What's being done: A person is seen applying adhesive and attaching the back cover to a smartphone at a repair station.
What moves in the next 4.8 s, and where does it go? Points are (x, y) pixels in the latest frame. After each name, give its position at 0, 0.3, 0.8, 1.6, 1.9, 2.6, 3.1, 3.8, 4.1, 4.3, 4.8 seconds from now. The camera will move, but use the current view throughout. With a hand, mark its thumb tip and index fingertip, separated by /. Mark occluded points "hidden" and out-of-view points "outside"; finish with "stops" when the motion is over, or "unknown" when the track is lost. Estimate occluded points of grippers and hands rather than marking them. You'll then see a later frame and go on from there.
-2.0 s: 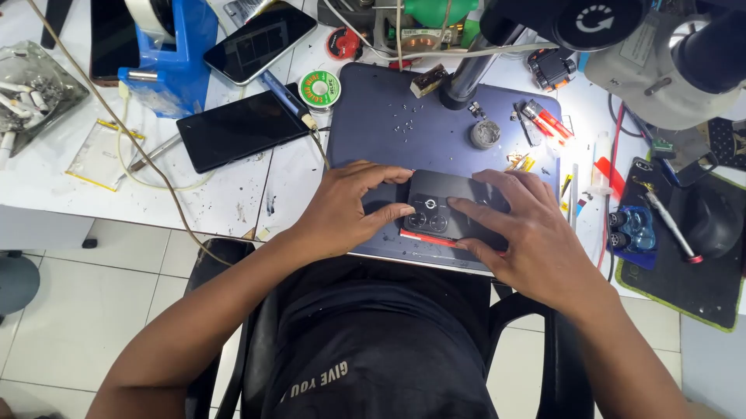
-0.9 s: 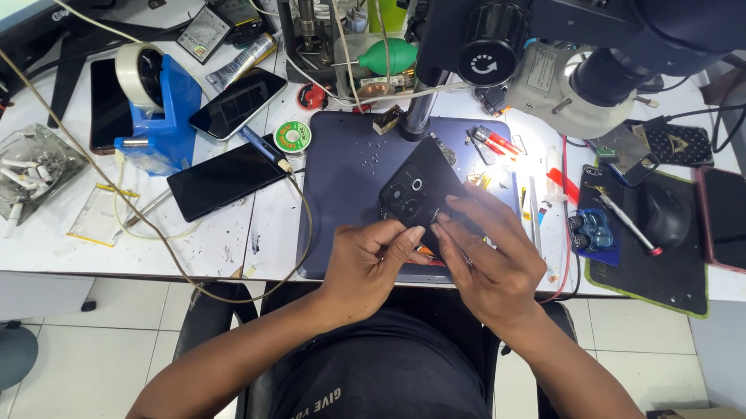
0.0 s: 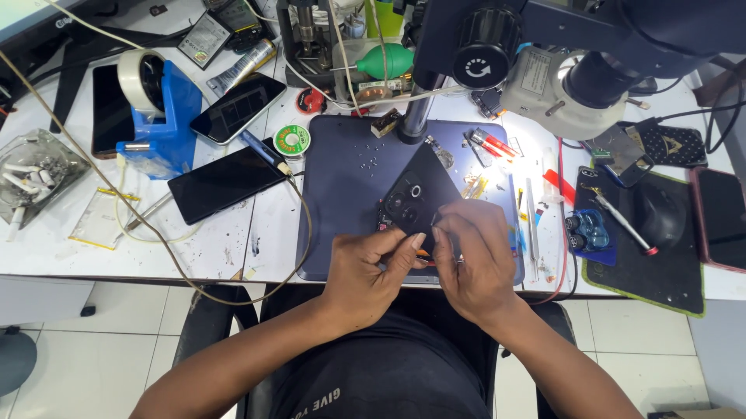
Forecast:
black phone back cover: (428, 207) (426, 210) (416, 213) (384, 226) (363, 218) (403, 228) (385, 194) (437, 231) (427, 233) stops
left hand: (415, 241)/(425, 240) (414, 242)/(423, 243) (421, 240)/(421, 230) (393, 254)/(389, 243) (372, 243)/(367, 235) (420, 254)/(405, 232) (380, 215)/(385, 239) (367, 219)/(369, 217) (377, 230)/(376, 224) stops
right hand: (438, 226)/(434, 224) (456, 214)/(448, 220) (442, 219)/(436, 229) (708, 243)/(708, 254) (738, 302)/(733, 287) (431, 246)/(446, 256) (506, 212)/(522, 190) (459, 259)/(442, 221) (448, 261)/(429, 228) stops

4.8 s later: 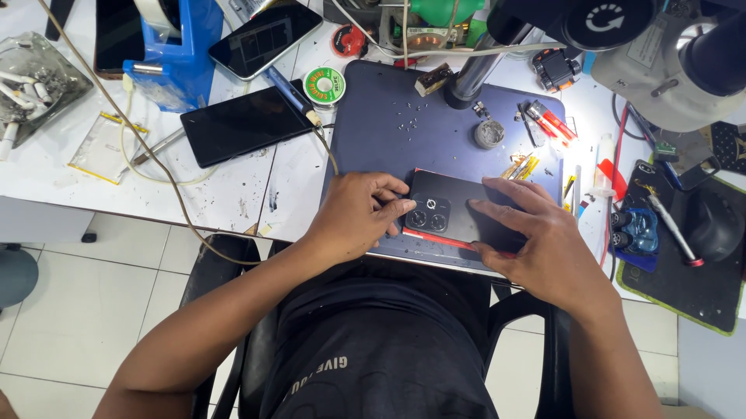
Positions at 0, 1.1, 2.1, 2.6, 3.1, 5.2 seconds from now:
black phone back cover: (466, 211) (476, 201) (495, 219) (504, 213) (519, 219) (521, 223)
left hand: (416, 204)/(410, 196) (402, 212)/(427, 205) (448, 228)/(433, 203) (454, 225)/(459, 203) (479, 230)/(494, 205) unknown
right hand: (479, 245)/(469, 207) (442, 247)/(438, 227) (553, 222)/(549, 199) (529, 226)/(533, 209) (529, 228)/(541, 203) (723, 220)/outside

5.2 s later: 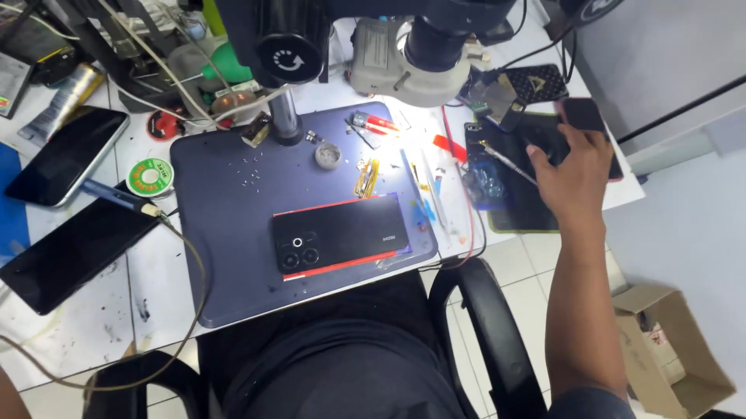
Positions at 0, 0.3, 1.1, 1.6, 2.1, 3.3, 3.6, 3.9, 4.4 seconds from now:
blue tape dispenser: (12, 204) hidden hidden (392, 269) (569, 160) (554, 148) stops
black computer mouse: (545, 140) (521, 124) (489, 139) (465, 137) stops
right hand: (533, 148)/(558, 128) (503, 122)/(512, 108) (518, 132)/(514, 128) (439, 315)/(442, 226) (574, 169)/(568, 136) (576, 155)/(574, 170) (587, 163)/(593, 184) (577, 179)/(576, 188) (577, 200)/(593, 205)

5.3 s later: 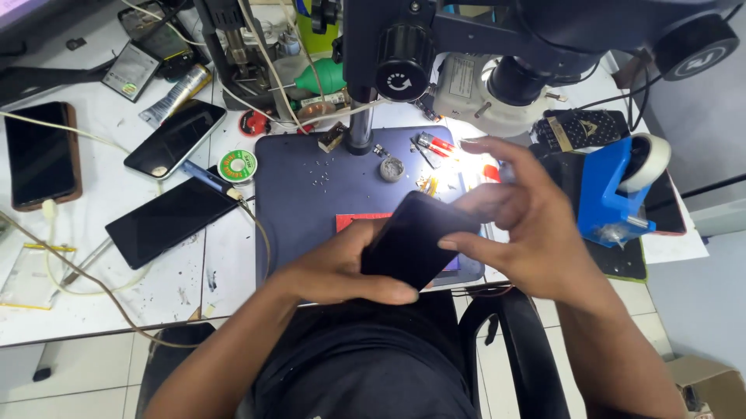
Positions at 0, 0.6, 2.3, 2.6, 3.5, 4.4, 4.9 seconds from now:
black smartphone body: (417, 242) (382, 279) (409, 229) (401, 231) (393, 243) (398, 249) (371, 235)
left hand: (408, 290)/(428, 244) (413, 270)/(414, 255) (365, 237)/(362, 218) (356, 231)/(356, 219) (362, 245)/(365, 236) (362, 252)/(365, 236) (363, 240)/(380, 227)
right hand: (442, 247)/(465, 152) (448, 253)/(446, 230) (434, 237)/(429, 228) (431, 234)/(423, 223) (364, 242)/(369, 243) (377, 232)/(385, 225) (402, 251)/(382, 240)

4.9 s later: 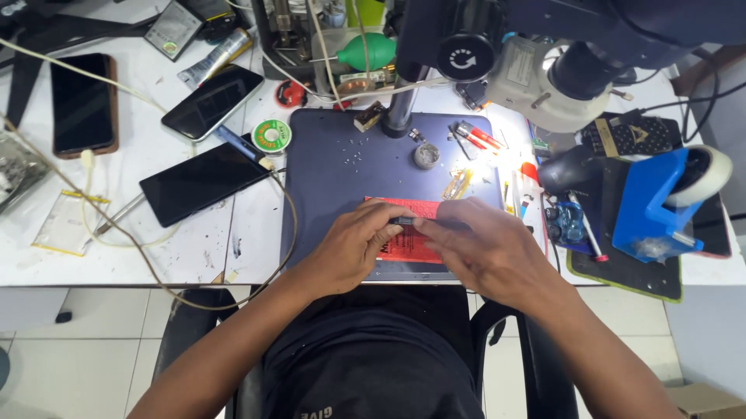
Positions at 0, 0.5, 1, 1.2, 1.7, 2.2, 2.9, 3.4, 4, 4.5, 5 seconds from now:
black smartphone body: (408, 221) (439, 225) (438, 239) (384, 194) (397, 186) (395, 186) (412, 208) (412, 209) (415, 212) (427, 217) (445, 235)
left hand: (400, 225)/(418, 214) (400, 225)/(416, 213) (418, 263)/(407, 254) (403, 231)/(394, 204) (413, 226)/(407, 197) (412, 223)/(406, 192) (418, 239)/(413, 202) (412, 237)/(410, 211) (414, 238)/(411, 211) (388, 231)/(379, 210) (434, 243)/(439, 226)
right hand: (438, 241)/(419, 228) (477, 234)/(465, 184) outside (714, 226)/(693, 238) (700, 225)/(703, 232) (684, 246)/(683, 258) (496, 280)/(498, 229) (447, 257)/(448, 240) (440, 290)/(454, 239) (475, 237)/(477, 223) (484, 240)/(487, 228)

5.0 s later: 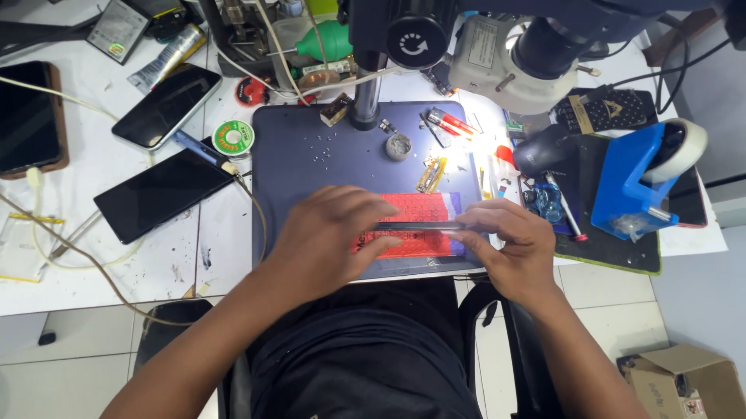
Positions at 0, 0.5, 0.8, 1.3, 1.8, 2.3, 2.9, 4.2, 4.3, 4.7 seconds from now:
black smartphone body: (414, 227) (423, 226) (421, 224) (426, 234) (391, 243) (393, 242) (435, 233) (412, 223) stops
left hand: (403, 237)/(406, 219) (424, 233)/(428, 224) (419, 228)/(426, 219) (422, 242)/(426, 237) (425, 271)/(420, 263) (425, 269)/(421, 266) (433, 236)/(424, 234) (423, 203)/(419, 206) stops
right hand: (455, 229)/(457, 216) (452, 226)/(443, 218) (446, 234)/(437, 216) (437, 230)/(446, 233) (431, 244)/(456, 241) (431, 253)/(454, 240) (449, 234)/(463, 219) (671, 193)/(669, 201) (687, 195)/(678, 205) (658, 222)/(655, 234)

